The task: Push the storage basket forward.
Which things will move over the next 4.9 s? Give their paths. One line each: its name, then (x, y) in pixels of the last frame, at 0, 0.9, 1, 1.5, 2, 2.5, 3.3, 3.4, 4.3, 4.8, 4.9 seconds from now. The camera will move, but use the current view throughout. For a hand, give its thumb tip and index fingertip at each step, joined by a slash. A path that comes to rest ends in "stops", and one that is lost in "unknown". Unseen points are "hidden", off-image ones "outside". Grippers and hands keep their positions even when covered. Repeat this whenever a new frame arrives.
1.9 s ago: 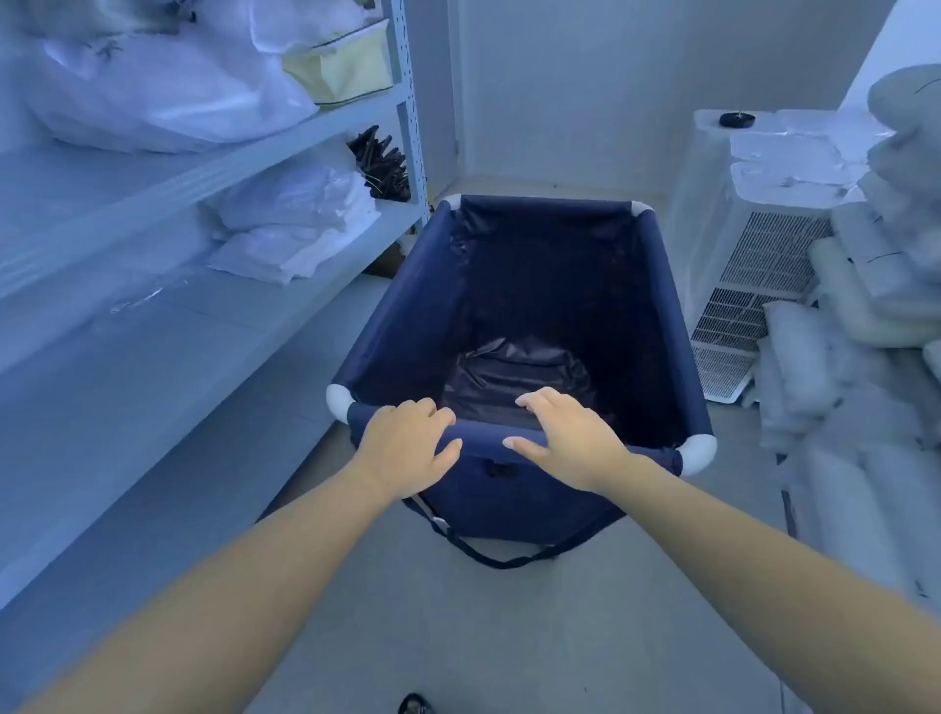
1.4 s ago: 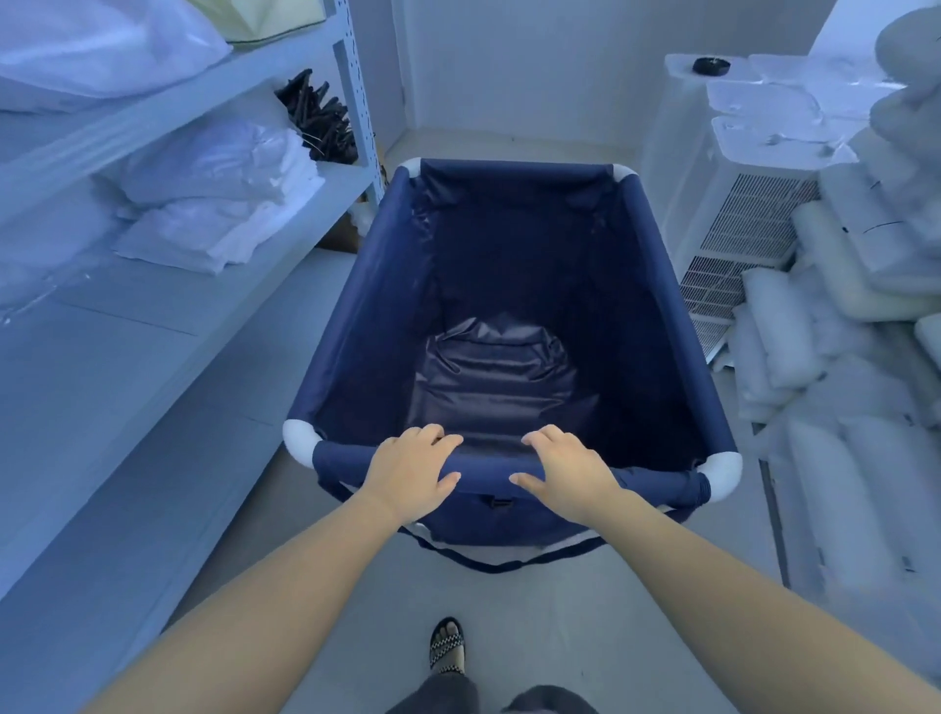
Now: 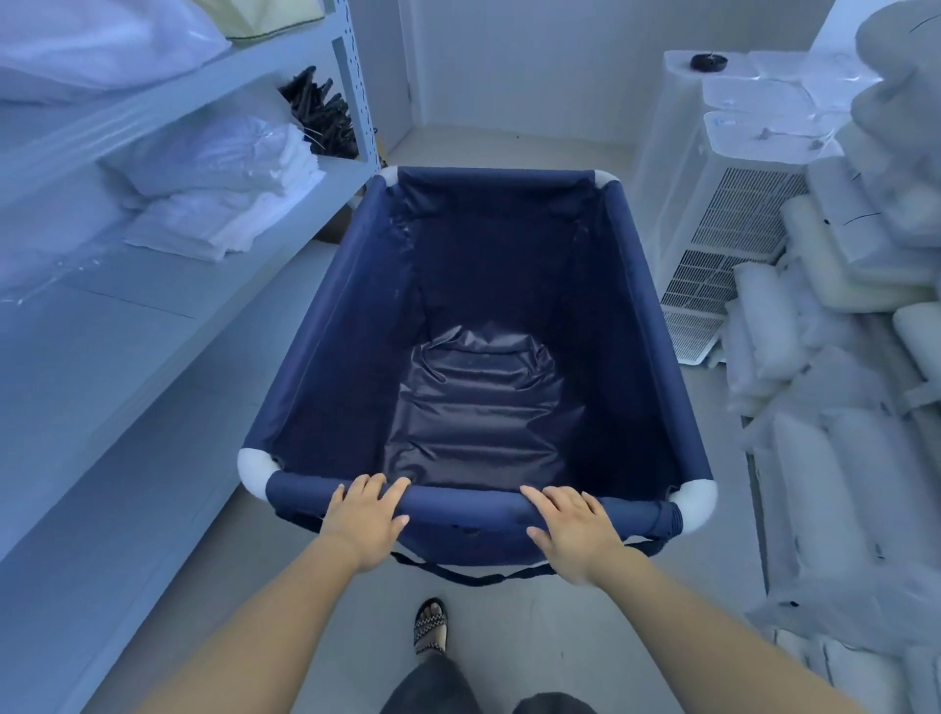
navy blue fabric storage basket cart: (488, 346) (477, 539) (477, 575) outside outside outside outside outside outside outside outside
left hand: (403, 509)/(403, 474) outside/(400, 710) outside outside outside outside outside outside outside outside outside
right hand: (530, 523)/(525, 482) outside/(577, 694) outside outside outside outside outside outside outside outside outside

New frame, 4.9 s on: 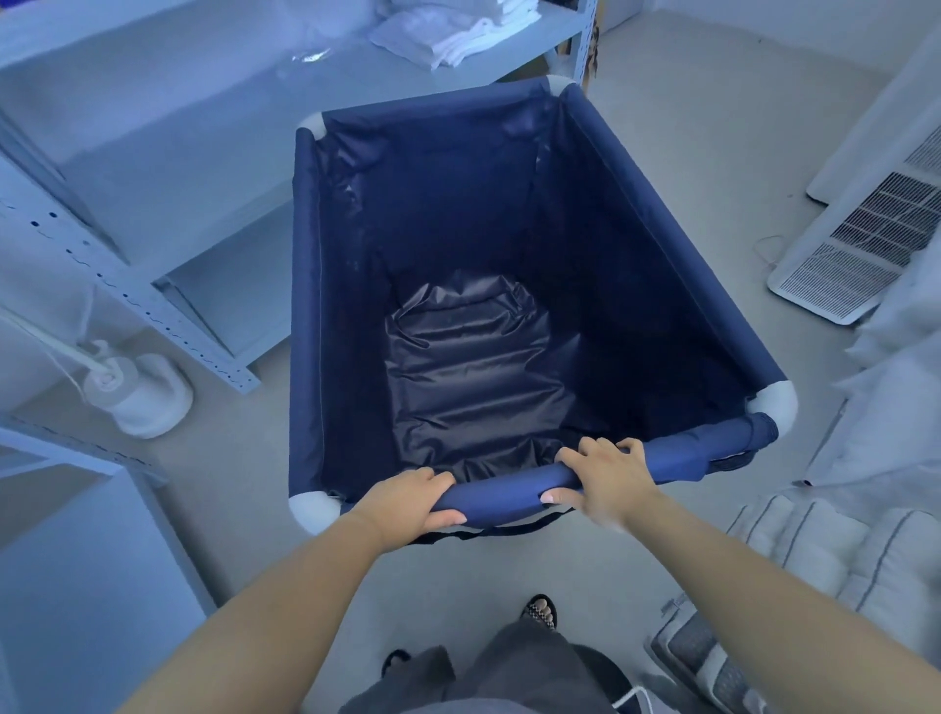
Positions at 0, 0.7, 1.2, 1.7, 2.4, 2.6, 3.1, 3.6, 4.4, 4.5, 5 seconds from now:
navy blue fabric storage basket cart: (493, 306) (450, 345) (451, 364) (456, 333) (503, 243) (514, 227) (517, 185) (537, 154) (599, 89) (602, 85) (620, 55)
left hand: (462, 512)/(441, 496) (327, 546)/(321, 524) (354, 554)/(350, 541) (358, 552)/(339, 523) (402, 399)/(392, 390) (412, 372)/(405, 362) (425, 314)/(411, 305) (435, 270)/(424, 262) (494, 186)/(489, 182) (499, 180)/(493, 177) (529, 142)/(523, 143)
right hand: (541, 488)/(562, 467) (444, 566)/(477, 542) (438, 605)/(481, 578) (448, 555)/(492, 548) (466, 423)/(499, 416) (473, 394)/(506, 390) (486, 337)/(517, 339) (498, 299)/(531, 305) (548, 204)/(573, 208) (551, 198)/(578, 201) (579, 161)/(603, 171)

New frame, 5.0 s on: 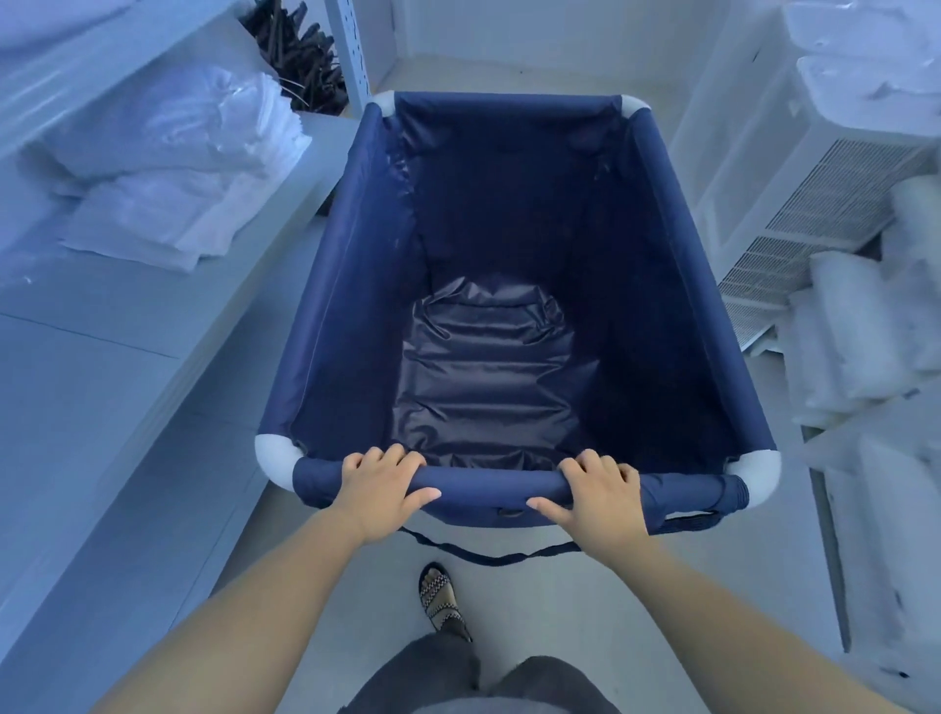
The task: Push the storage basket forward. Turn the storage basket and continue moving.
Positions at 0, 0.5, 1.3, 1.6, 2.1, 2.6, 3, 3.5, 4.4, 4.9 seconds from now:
navy blue fabric storage basket cart: (512, 297) (509, 225) (528, 126) (528, 111) (524, 70) (525, 41) (530, 12) outside outside outside
left hand: (434, 485)/(418, 464) (435, 379)/(433, 364) (459, 240)/(455, 228) (470, 225)/(457, 216) (474, 169)/(464, 167) (478, 129)/(473, 130) (485, 89)/(482, 91) (485, 63)/(485, 62) (490, 14)/(490, 20) outside
right hand: (533, 497)/(565, 480) (532, 387)/(548, 376) (541, 245)/(555, 245) (544, 223)/(551, 222) (541, 168)/(548, 171) (541, 132)/(547, 136) (542, 94)/(548, 100) (543, 64)/(548, 70) (538, 23)/(544, 30) (540, 4)/(548, 14)

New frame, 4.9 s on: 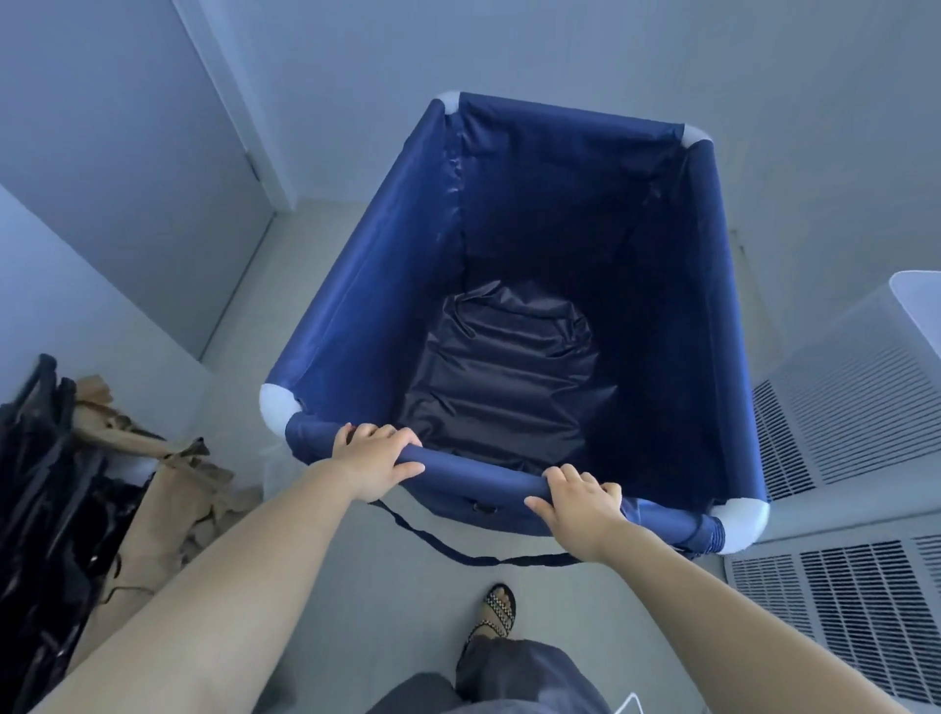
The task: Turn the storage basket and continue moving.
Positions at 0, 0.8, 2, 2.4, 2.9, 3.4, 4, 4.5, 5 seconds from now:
navy blue fabric storage basket cart: (541, 306) (579, 193) (631, 116) (621, 108) (597, 107) (574, 92) (560, 84) (569, 74) (559, 73)
left hand: (418, 457)/(415, 449) (473, 296)/(468, 292) (538, 202)/(533, 201) (562, 204)/(552, 204) (587, 208)/(576, 205) (598, 195)/(584, 198) (601, 183)/(583, 191) (604, 173)/(585, 172) (607, 170)/(586, 171)
right hand: (529, 494)/(545, 481) (550, 333)/(567, 335) (604, 226)/(614, 232) (632, 216)/(637, 220) (656, 204)/(656, 200) (655, 178)/(652, 176) (650, 160)/(640, 160) (652, 148)/(638, 151) (645, 138)/(630, 141)

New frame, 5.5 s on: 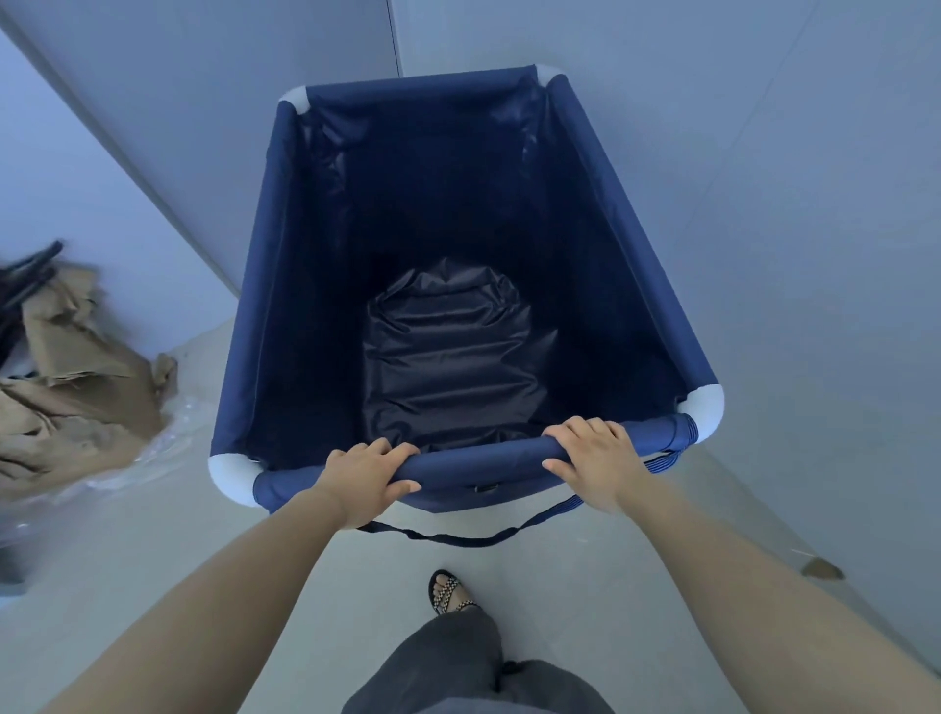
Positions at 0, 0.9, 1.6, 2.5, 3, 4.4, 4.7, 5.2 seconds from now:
navy blue fabric storage basket cart: (445, 283) (423, 203) (412, 194) (503, 292) (571, 328) (752, 404) (766, 408) (792, 401)
left hand: (415, 475)/(414, 447) (423, 368)/(409, 353) (458, 345)/(431, 341) (600, 450)/(574, 430) (672, 496)/(640, 475) (904, 626)/(844, 604) (902, 648)/(842, 621) (862, 656)/(809, 623)
right hand: (544, 455)/(544, 431) (523, 332)/(524, 322) (535, 297)/(532, 286) (668, 360)/(649, 340) (737, 395)/(711, 371) (932, 507)/(886, 467) outside/(904, 495) outside/(915, 531)

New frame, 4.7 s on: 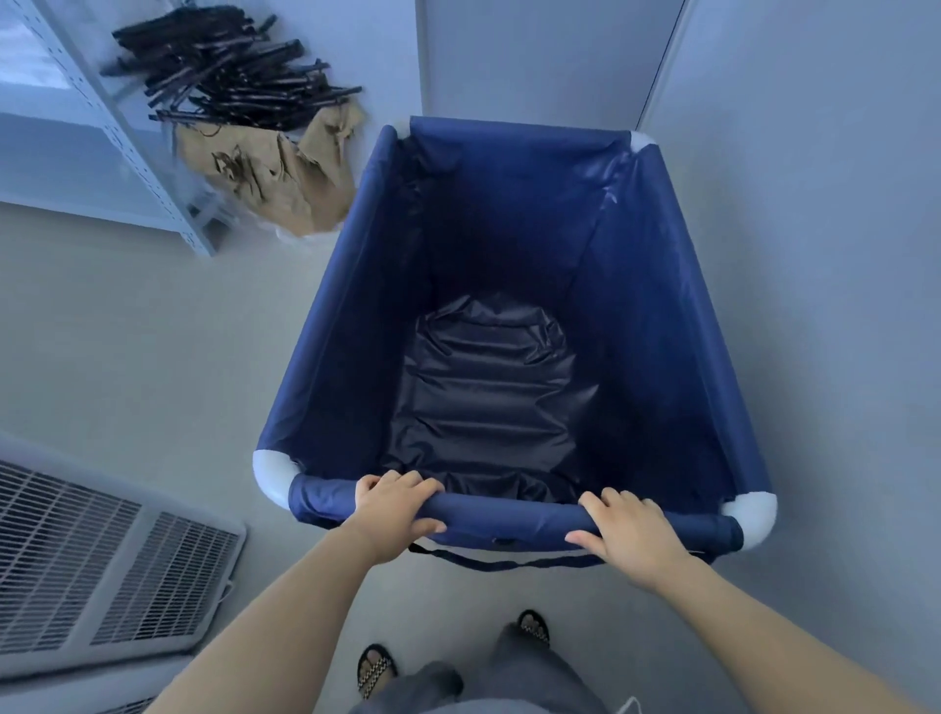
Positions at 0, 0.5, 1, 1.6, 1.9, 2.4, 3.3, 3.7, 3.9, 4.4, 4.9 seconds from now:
navy blue fabric storage basket cart: (516, 324) (532, 330) (533, 331) (528, 328) (535, 318) (553, 273) (561, 213) (559, 225) (562, 243) (562, 301) (560, 326)
left hand: (444, 513)/(441, 486) (421, 493)/(423, 466) (413, 481)/(419, 455) (415, 479)/(422, 452) (422, 467)/(429, 441) (453, 416)/(454, 393) (497, 350)/(491, 336) (496, 368)/(492, 356) (490, 384)/(485, 369) (462, 452)/(462, 431) (471, 483)/(474, 463)
right hand: (567, 530)/(586, 504) (533, 538)/(559, 517) (522, 536)/(550, 521) (523, 532)/(551, 520) (531, 516)/(556, 506) (556, 450)/(575, 442) (593, 360)/(606, 357) (595, 382)/(609, 374) (590, 404)/(606, 394) (572, 490)/(592, 473) (591, 521)/(614, 505)

